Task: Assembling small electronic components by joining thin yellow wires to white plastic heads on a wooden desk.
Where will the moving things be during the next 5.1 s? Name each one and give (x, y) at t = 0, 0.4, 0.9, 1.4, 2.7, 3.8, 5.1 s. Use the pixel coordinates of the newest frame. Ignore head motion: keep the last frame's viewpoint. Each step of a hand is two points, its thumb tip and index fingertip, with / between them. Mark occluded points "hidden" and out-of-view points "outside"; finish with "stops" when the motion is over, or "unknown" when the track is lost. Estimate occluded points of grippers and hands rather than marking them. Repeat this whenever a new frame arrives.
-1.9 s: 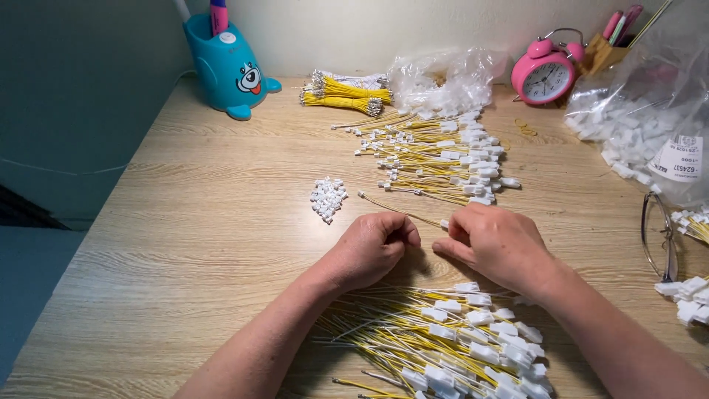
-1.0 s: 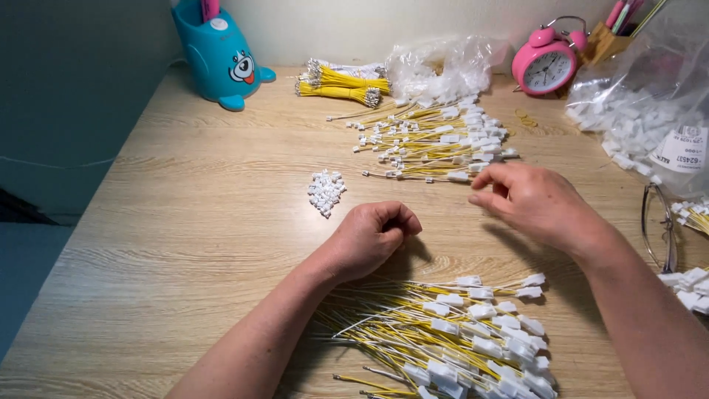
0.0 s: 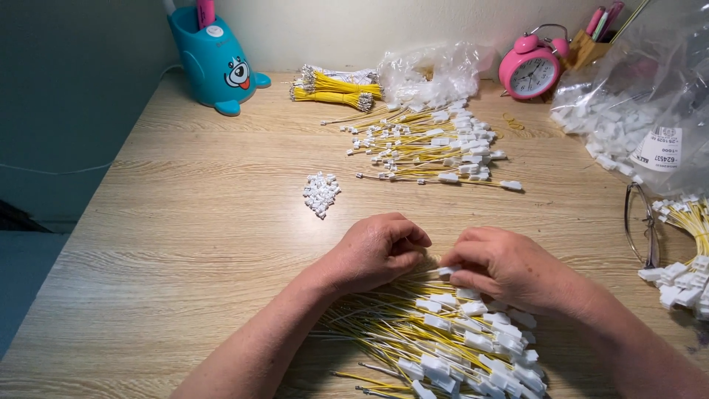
yellow and white wire pair with a white plastic head: (408, 277) (435, 208) (421, 212) (428, 200) (423, 200) (427, 193) (430, 194)
left hand: (418, 254)/(425, 244) (405, 212)/(409, 223) (387, 204)/(392, 210) (383, 202)/(390, 201) (341, 201)/(337, 196) (371, 194)/(374, 183) (379, 199)/(374, 187)
right hand: (450, 275)/(445, 266) (479, 206)/(477, 215) (467, 209)/(462, 206) (391, 201)/(391, 206) (395, 199)/(394, 199) (395, 186)/(392, 184) (396, 196)/(398, 193)

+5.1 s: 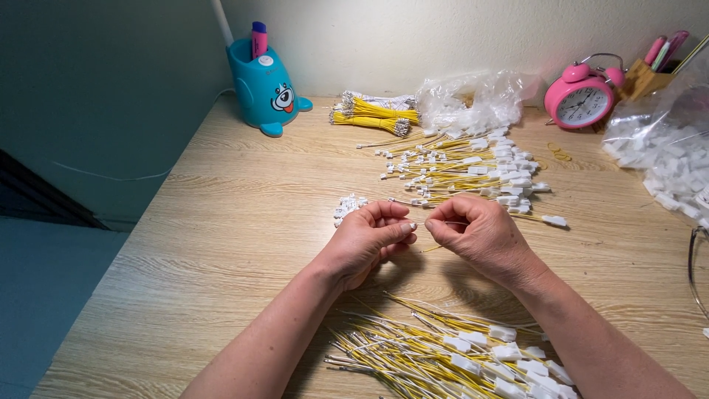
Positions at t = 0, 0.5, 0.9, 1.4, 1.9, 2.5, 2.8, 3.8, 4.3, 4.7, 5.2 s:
yellow and white wire pair with a white plastic head: (464, 226) (464, 228) (464, 227) (462, 227) (459, 232) (458, 231) (458, 232) (460, 230) (447, 225) (446, 226) (451, 221)
tiny white plastic connector: (413, 225) (412, 223) (411, 223) (411, 225) (412, 226) (413, 224) (413, 223) (414, 219) (403, 213) stops
left hand: (411, 226)/(406, 213) (409, 223)/(405, 213) (408, 223)/(405, 213) (408, 223)/(407, 213) (408, 224)/(409, 216) (410, 223)/(412, 220) (411, 222)/(413, 220) (413, 218)/(414, 216) (398, 210)/(400, 208) (397, 208)/(398, 205) (402, 211)/(404, 209)
right hand: (429, 225)/(431, 222) (427, 226)/(426, 227) (429, 224)/(429, 221) (425, 224)/(426, 224) (423, 224)/(425, 230) (422, 222)/(424, 227) (419, 222)/(423, 227) (422, 220)/(423, 220) (429, 217)/(418, 223) (419, 230)/(417, 224) (425, 218)/(427, 216)

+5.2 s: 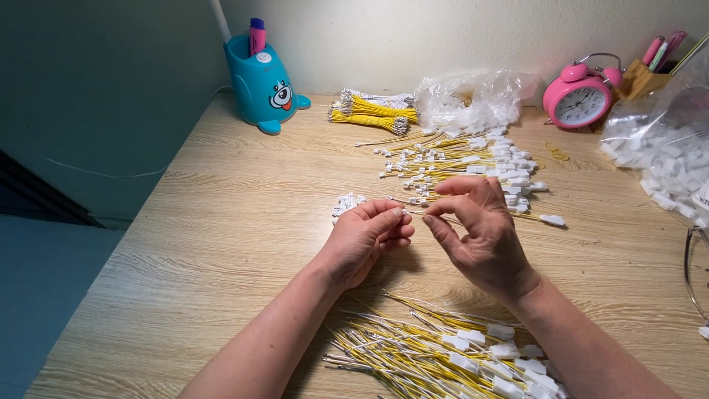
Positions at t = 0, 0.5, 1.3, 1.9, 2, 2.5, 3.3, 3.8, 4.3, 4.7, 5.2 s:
yellow and white wire pair with a white plastic head: (451, 219) (464, 224) (469, 227) (472, 229) (473, 229) (471, 229) (461, 226) (463, 230) stops
right hand: (425, 217)/(426, 214) (421, 219)/(422, 219) (419, 220)/(424, 224) (421, 216)/(429, 226) (421, 217)/(429, 226) (425, 217)/(431, 227) (433, 219)/(440, 227) (425, 221)/(433, 230) stops

